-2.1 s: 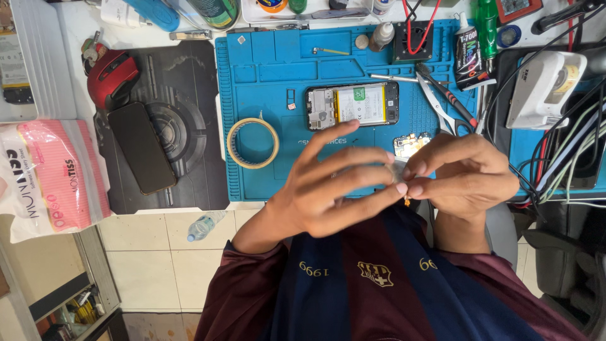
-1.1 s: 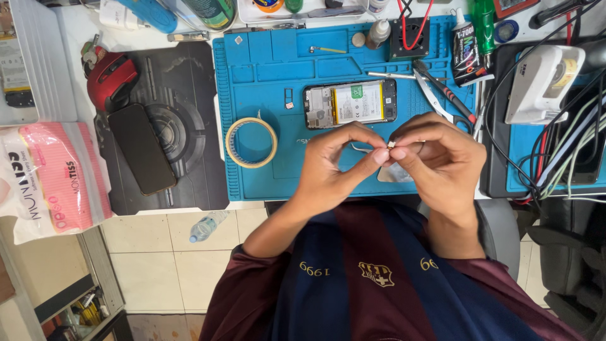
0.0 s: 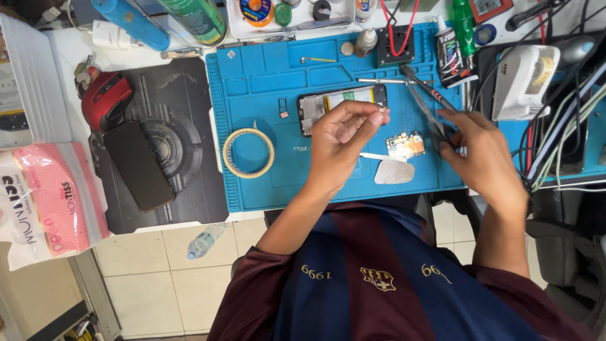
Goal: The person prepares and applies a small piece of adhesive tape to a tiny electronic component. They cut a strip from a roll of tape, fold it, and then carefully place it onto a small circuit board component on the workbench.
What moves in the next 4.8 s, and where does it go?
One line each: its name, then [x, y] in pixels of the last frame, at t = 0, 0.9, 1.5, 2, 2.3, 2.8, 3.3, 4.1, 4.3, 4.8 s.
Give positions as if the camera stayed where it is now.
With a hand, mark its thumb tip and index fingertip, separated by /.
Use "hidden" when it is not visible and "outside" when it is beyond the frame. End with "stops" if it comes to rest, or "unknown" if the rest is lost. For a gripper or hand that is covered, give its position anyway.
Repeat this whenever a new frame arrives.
black-handled scissors: [435, 124] [382, 162] [384, 156] [378, 155] [378, 157] [379, 157] [380, 157] [383, 151] stops
tiny electronic component with tape: [383, 110] [376, 129] [372, 135] [368, 134] [368, 138] stops
left hand: [378, 119]/[380, 113] [376, 141]/[372, 134] [372, 145]/[368, 137] [370, 145]/[365, 138] [370, 148]/[365, 141] [371, 150]/[368, 141] [367, 149]/[366, 140] [368, 148]/[363, 139] stops
right hand: [444, 149]/[440, 110] [368, 198]/[388, 163] [371, 188]/[392, 161] [367, 197]/[387, 167] [367, 198]/[386, 169] [369, 199]/[387, 170] [372, 201]/[389, 170] [378, 198]/[394, 166] [380, 199]/[395, 166] [388, 199]/[398, 167]

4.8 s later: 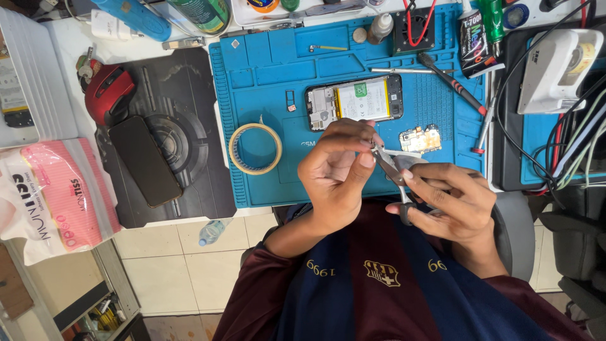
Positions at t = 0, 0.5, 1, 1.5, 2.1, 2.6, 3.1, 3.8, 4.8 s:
black-handled scissors: [396, 174] [441, 193] [438, 210] [434, 200] [433, 185] [433, 183] [431, 180] stops
tiny electronic component with tape: [375, 149] [376, 164] [370, 204] [370, 192] [371, 175] [369, 175] [369, 168] stops
left hand: [373, 156]/[369, 147] [364, 162]/[379, 138] [360, 198]/[377, 186] [358, 187]/[375, 175] [364, 172]/[376, 161] [363, 169]/[375, 158] [363, 162]/[373, 149] stops
right hand: [395, 206]/[408, 174] [469, 232]/[452, 188] [490, 230]/[451, 200] [491, 232]/[445, 193] [488, 216]/[446, 177] [486, 205]/[448, 176] [478, 205]/[447, 173] [480, 206]/[448, 171] [483, 197]/[452, 167]

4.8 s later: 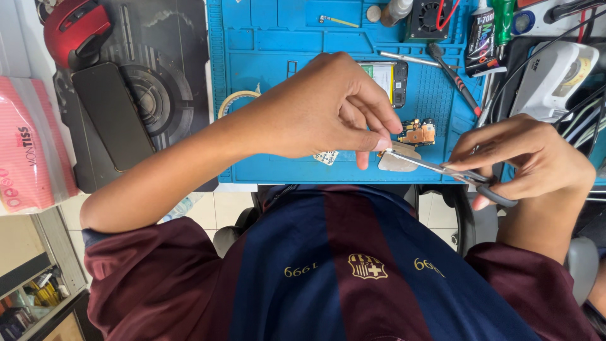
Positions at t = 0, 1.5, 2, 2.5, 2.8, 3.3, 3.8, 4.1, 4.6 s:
black-handled scissors: [442, 170] [472, 103] [511, 98] stops
tiny electronic component with tape: [387, 150] [410, 99] [397, 84] [390, 83] [385, 96] [384, 88] stops
left hand: [384, 142]/[392, 131] [399, 106]/[411, 92] [393, 85]/[401, 78] [381, 78]/[391, 72] [379, 91]/[378, 82] [374, 84]/[369, 81] [382, 87]/[373, 79] stops
right hand: [481, 198]/[457, 164] [467, 125]/[474, 121] [409, 120]/[422, 104] [394, 93]/[392, 88] [391, 103]/[389, 100] [398, 89]/[397, 84] stops

